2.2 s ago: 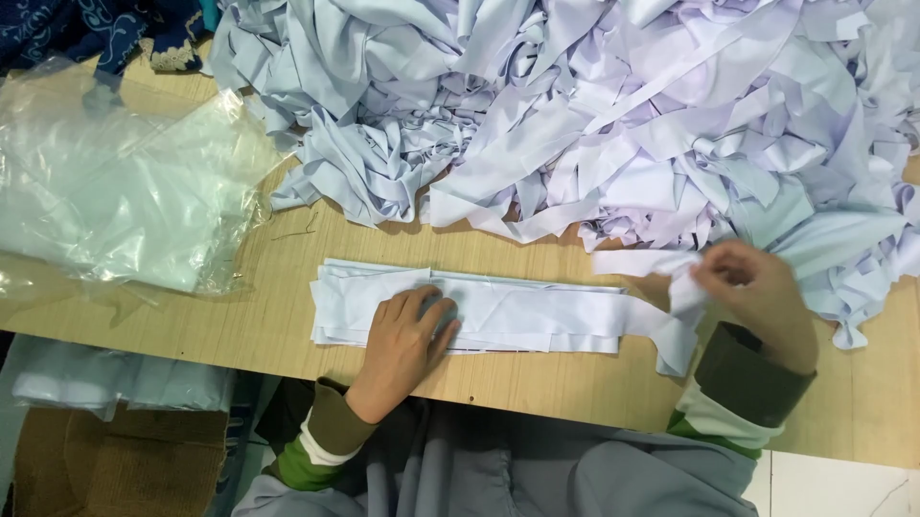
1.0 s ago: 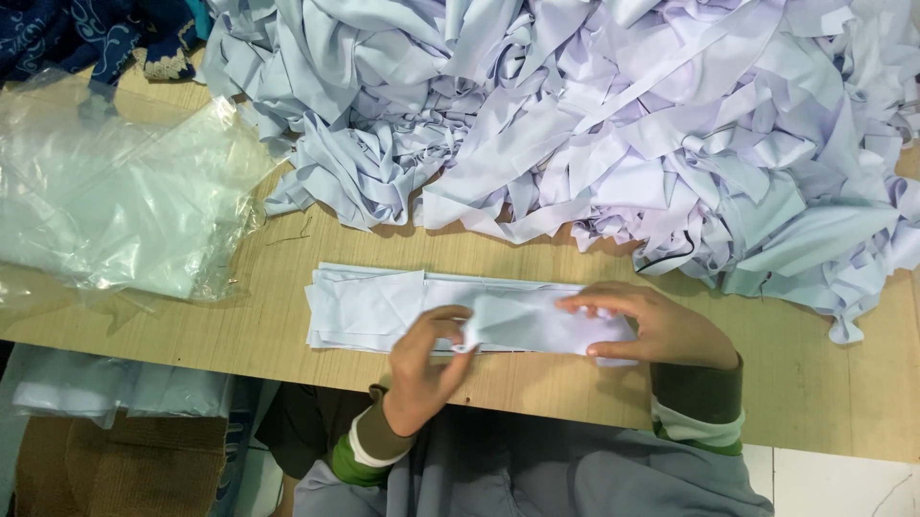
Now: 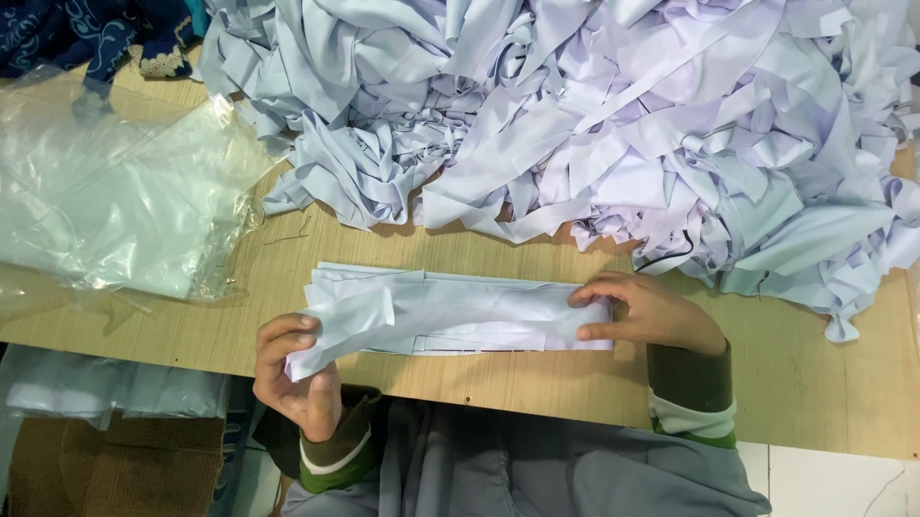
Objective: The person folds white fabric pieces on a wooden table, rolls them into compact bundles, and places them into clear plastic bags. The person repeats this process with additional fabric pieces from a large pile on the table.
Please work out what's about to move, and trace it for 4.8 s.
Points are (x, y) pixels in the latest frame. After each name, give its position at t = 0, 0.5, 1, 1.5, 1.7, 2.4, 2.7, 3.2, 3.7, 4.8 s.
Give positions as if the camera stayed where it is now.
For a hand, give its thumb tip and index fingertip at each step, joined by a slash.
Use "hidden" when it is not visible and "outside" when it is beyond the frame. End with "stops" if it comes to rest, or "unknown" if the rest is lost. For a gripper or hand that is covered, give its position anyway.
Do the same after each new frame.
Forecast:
long tapered white fabric strip: (438, 304) (439, 305) (444, 293) (433, 308) (433, 311) (404, 312) (406, 323) (406, 324) (397, 326) (432, 318)
left hand: (322, 373)/(312, 339) (311, 307)/(303, 318) (326, 308)/(315, 288) (296, 325)/(290, 316) (302, 323)/(287, 324) (185, 307)/(198, 304) (209, 300)/(182, 294) (299, 308)/(276, 294) (251, 298)/(249, 288) (401, 320)/(417, 313)
right hand: (581, 336)/(572, 308) (586, 312)/(586, 305) (589, 305)/(602, 304) (603, 307)/(613, 305) (602, 309)/(612, 304) (601, 307)/(608, 300) (604, 308)/(607, 305) (605, 306)/(611, 301) (609, 308)/(615, 299) (602, 308)/(607, 298)

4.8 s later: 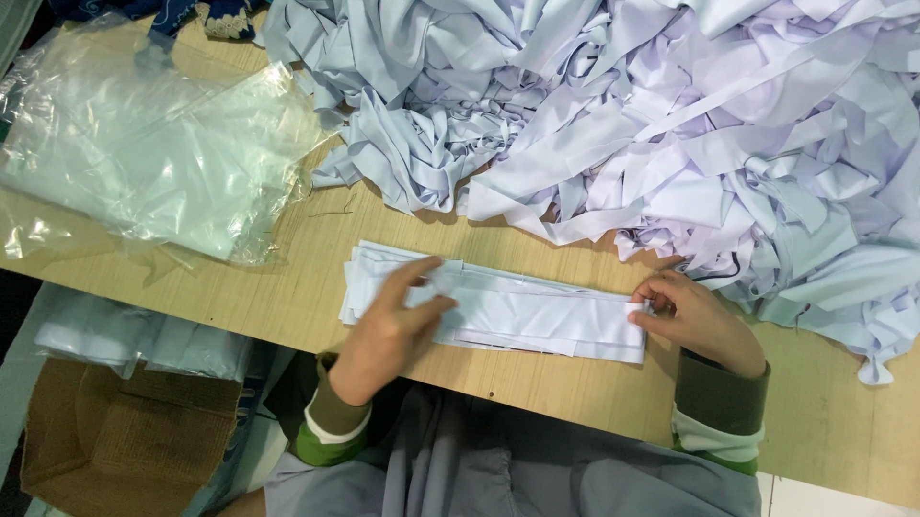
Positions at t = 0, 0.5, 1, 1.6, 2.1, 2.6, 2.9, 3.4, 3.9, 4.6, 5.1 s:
loose white fabric strip: (558, 148) (558, 148) (558, 148) (558, 148) (558, 148) (555, 156) (558, 169) (568, 207) (593, 245) (546, 318) (658, 250)
left hand: (435, 305)/(453, 300) (372, 290)/(358, 284) (376, 293)/(356, 296) (352, 286)/(342, 287) (368, 288)/(344, 285) (434, 304)/(421, 279) (503, 332)/(517, 309) (487, 369)/(488, 364) (489, 406)/(526, 396) (497, 332)/(505, 301) (390, 284)/(350, 275)
right hand: (631, 319)/(637, 309) (605, 274)/(612, 262) (484, 366)/(469, 312) (502, 342)/(501, 304) (539, 283)/(555, 238) (539, 287)/(545, 256) (514, 361)/(503, 348) (521, 337)/(522, 299) (528, 335)/(546, 295) (540, 387)/(509, 354) (664, 285)/(710, 211)

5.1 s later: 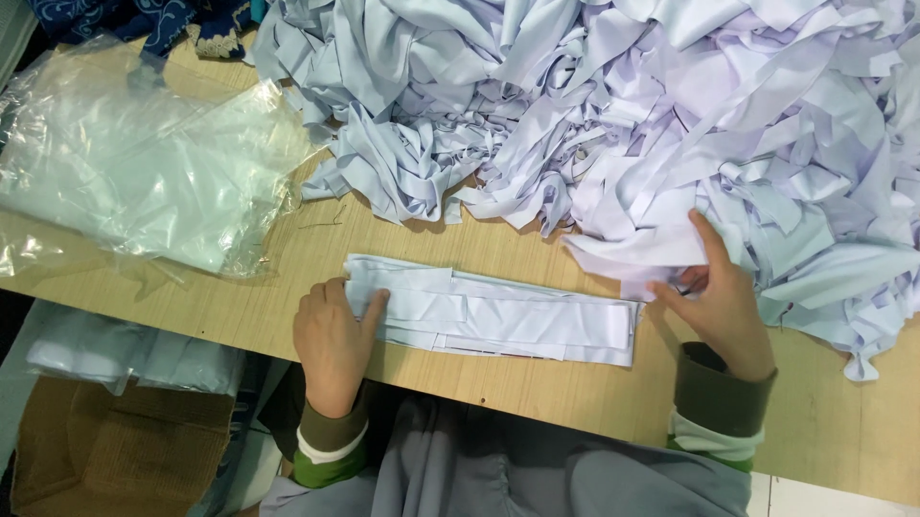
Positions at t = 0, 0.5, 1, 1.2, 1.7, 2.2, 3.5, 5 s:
stacked bundle of white fabric strips: (489, 313) (484, 313) (468, 310) (469, 311) (484, 310) (468, 305) stops
loose white fabric strip: (644, 253) (622, 264) (607, 258) (607, 258) hidden hidden hidden hidden
left hand: (383, 293)/(343, 285) (361, 291)/(311, 255) (340, 288)/(297, 253) (365, 294)/(321, 253) (418, 303)/(409, 283) (421, 324)/(420, 309) (402, 313)/(382, 294) (414, 298)/(409, 292)
right hand: (651, 287)/(693, 213) (667, 282)/(671, 270) (647, 275)/(634, 237) (633, 292)/(617, 252) (542, 380)/(507, 341) (427, 326)/(407, 295) (455, 338)/(448, 303) (501, 328)/(495, 308)

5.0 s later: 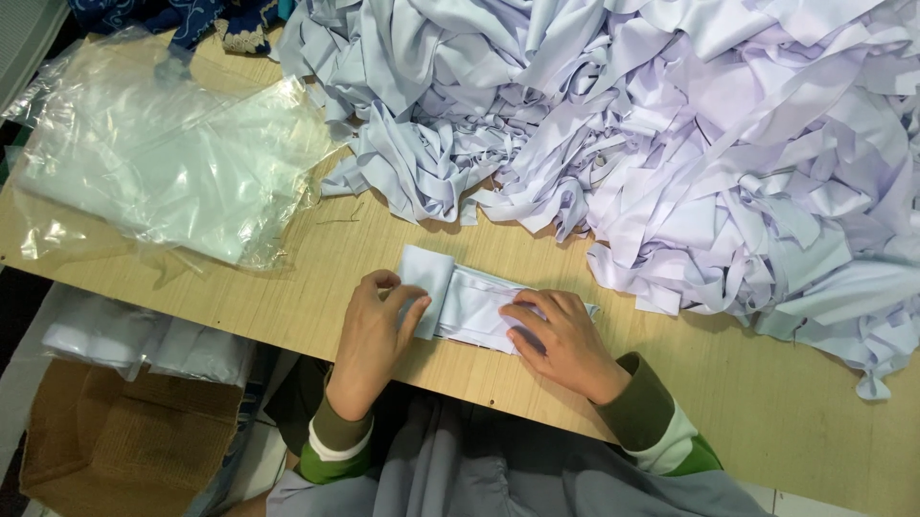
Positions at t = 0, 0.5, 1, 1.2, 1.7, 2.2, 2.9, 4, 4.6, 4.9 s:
stacked bundle of white fabric strips: (477, 303) (477, 305) (476, 304) (481, 306) (481, 305) (481, 302) (504, 310) (513, 313) (517, 317) (520, 325)
left hand: (426, 298)/(421, 292) (439, 305)/(395, 285) (427, 306)/(409, 283) (444, 308)/(433, 295) (461, 298)/(437, 286) (473, 304)/(437, 281) (521, 337)/(506, 321) (519, 343)/(482, 310) (493, 324)/(505, 313) (501, 375)/(516, 329)
right hand: (511, 332)/(505, 312) (521, 328)/(518, 308) (516, 333)/(513, 309) (516, 333)/(512, 308) (516, 334)/(513, 309) (516, 335)/(512, 310) (525, 327)/(525, 310) (523, 323)/(541, 274) (530, 333)/(526, 282) (543, 334)/(522, 304)

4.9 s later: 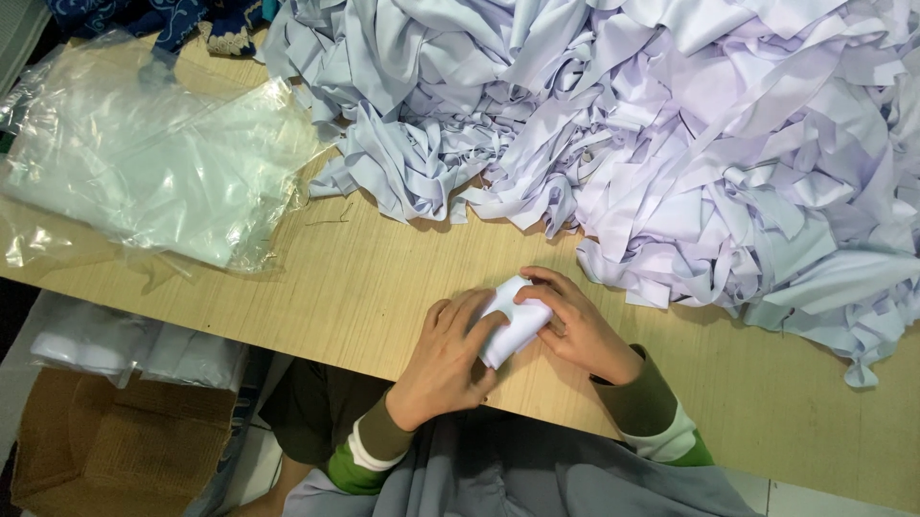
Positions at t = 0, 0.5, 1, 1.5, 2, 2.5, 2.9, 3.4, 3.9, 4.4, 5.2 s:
stacked bundle of white fabric strips: (513, 319) (513, 309) (500, 302) (500, 301) (511, 301) stops
clear plastic bag: hidden hidden hidden hidden hidden (291, 169) (289, 177) (297, 213) (420, 241) (465, 255) (459, 261)
left hand: (495, 369)/(508, 322) (501, 341)/(511, 323) (499, 338)/(504, 316) (491, 330)/(490, 300) (328, 236)/(302, 208) (296, 224)/(293, 206) (302, 232)/(302, 216) (276, 268)/(274, 261) (363, 270)/(352, 256) (388, 257)/(384, 252) (314, 252)/(321, 216)
right hand: (535, 327)/(514, 297) (532, 331)/(521, 277) (520, 328)/(508, 277) (509, 333)/(495, 286) (400, 261)/(390, 219) (319, 234)/(300, 175) (354, 210)/(324, 183) (353, 217)/(344, 217) (501, 240)/(490, 240) (573, 199)/(576, 181) (583, 195)/(576, 193)

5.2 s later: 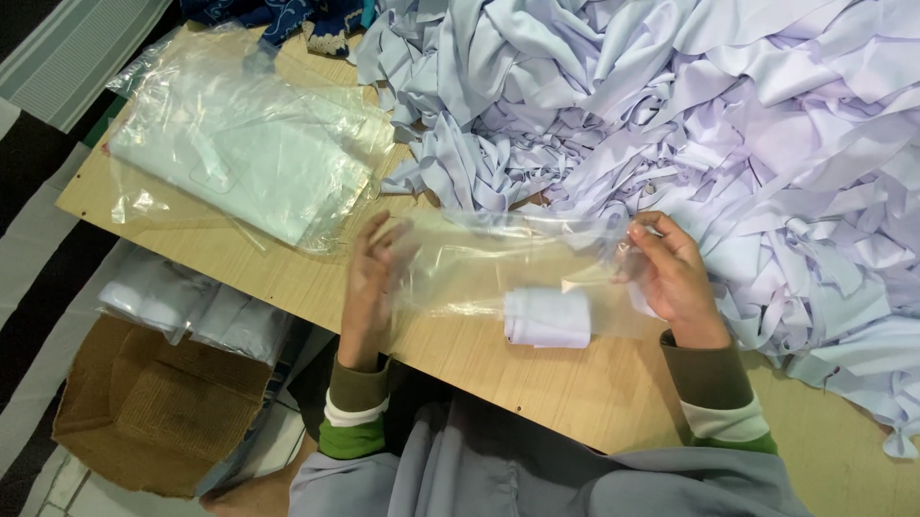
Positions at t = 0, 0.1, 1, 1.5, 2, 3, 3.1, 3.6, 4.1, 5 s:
stacked bundle of white fabric strips: (548, 317) (548, 317) (548, 317) (548, 317) (545, 320) (602, 261) (602, 267) (594, 274) (577, 266) (558, 262)
clear plastic bag: (510, 273) (519, 262) (537, 252) (462, 271) (447, 266) (447, 266) (447, 266) (444, 271) (442, 270) (431, 274)
left hand: (381, 245)/(383, 213) (430, 269)/(397, 217) (384, 253)/(384, 244) (486, 312)/(476, 276) (478, 299)/(459, 264) (518, 323)/(519, 304) (542, 329)/(541, 311) (525, 313)/(523, 307) (513, 308)/(516, 297) (508, 308)/(515, 293)
right hand: (636, 227)/(629, 224) (635, 223)/(632, 220) (650, 229)/(654, 214) (600, 238)/(572, 244) (552, 334)/(561, 299) (619, 266)/(603, 241) (615, 263)/(600, 248) (607, 257)/(594, 255) (593, 247)/(583, 250) (571, 247)/(566, 251)

